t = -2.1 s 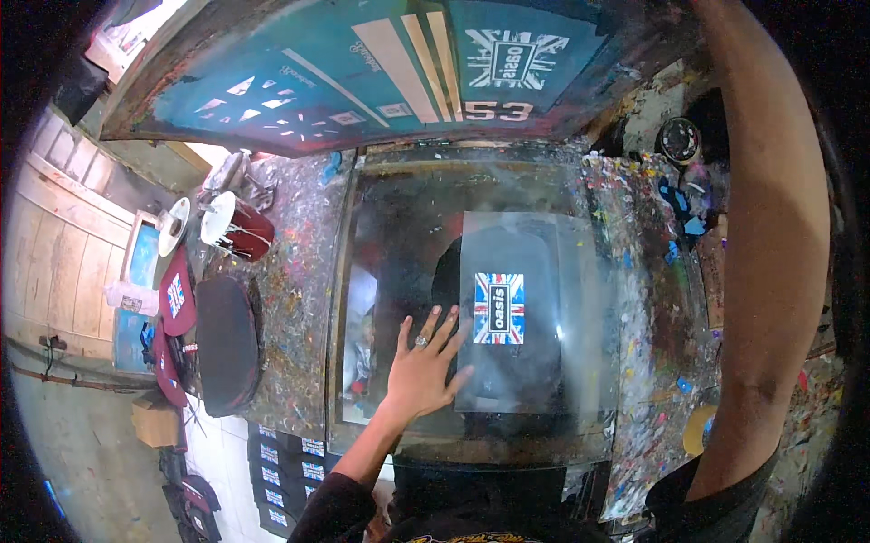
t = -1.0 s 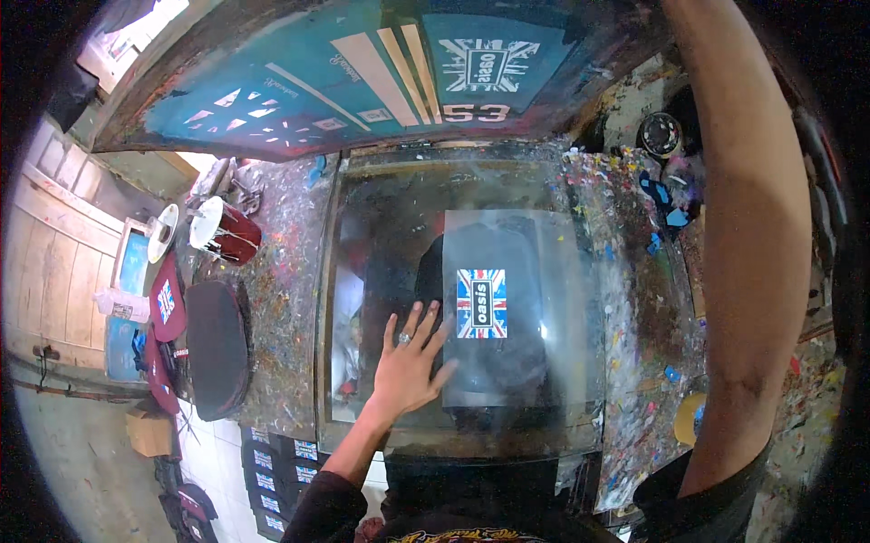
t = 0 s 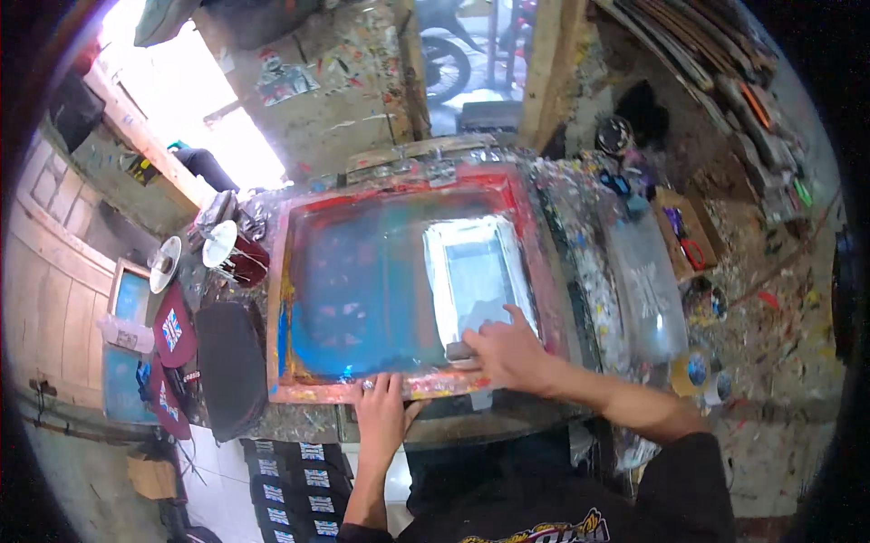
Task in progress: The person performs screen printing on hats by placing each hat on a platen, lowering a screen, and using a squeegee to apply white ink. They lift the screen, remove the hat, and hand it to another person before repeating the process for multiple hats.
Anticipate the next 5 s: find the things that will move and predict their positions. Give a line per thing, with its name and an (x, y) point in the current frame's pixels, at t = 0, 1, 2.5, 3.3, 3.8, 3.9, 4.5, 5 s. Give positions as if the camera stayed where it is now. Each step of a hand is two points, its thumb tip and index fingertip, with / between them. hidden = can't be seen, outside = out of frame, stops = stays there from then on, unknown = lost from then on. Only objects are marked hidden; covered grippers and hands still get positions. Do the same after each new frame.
red-framed printing screen: (401, 288) (405, 283) (383, 109) (387, 110) (389, 111) (389, 111) (392, 106) (403, 266)
small squeegee: (469, 352) (485, 347) hidden hidden hidden hidden hidden (473, 292)
clear film sheet with logo: (646, 285) (646, 285) (509, 297) stops
left hand: (426, 400)/(400, 379) (424, 407)/(402, 383) (453, 388)/(463, 374) (455, 361)/(454, 324) (455, 362)/(452, 324) (456, 362)/(452, 325) (476, 361)/(466, 331) (372, 367)/(371, 334)
right hand: (480, 350)/(473, 338) (500, 353)/(489, 339) outside unknown

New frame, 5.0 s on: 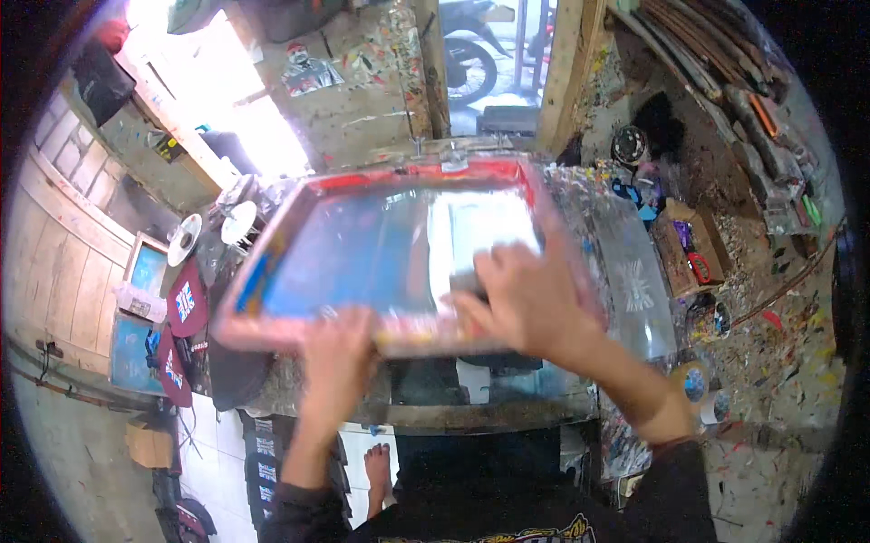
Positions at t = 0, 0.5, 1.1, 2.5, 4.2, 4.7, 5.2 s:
red-framed printing screen: (405, 255) (415, 278) (415, 273) (381, 103) (401, 103) stops
small squeegee: (469, 285) (482, 257) (481, 349) hidden hidden hidden hidden
black hat panel with Oasis logo: (489, 360) hidden hidden (488, 293) hidden hidden hidden
left hand: (369, 351)/(370, 319) (423, 392)/(407, 370) (419, 389)/(405, 365) (463, 326)/(464, 321) (458, 357)/(455, 321) stops
right hand: (456, 299)/(485, 271) (486, 264)/(484, 254) (480, 371)/(482, 346) (429, 30)/(494, 47) outside unknown

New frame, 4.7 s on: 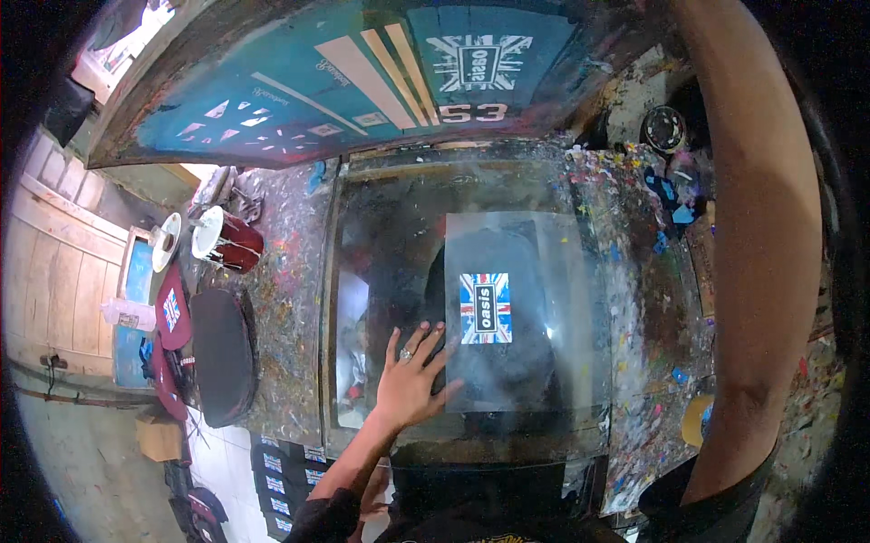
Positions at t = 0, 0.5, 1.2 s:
red-framed printing screen: (368, 82) (368, 82) (364, 177)
black hat panel with Oasis logo: (485, 311) (484, 309) (497, 349)
left hand: (458, 381)/(453, 341) (454, 379)/(450, 337) (459, 338)/(446, 302)

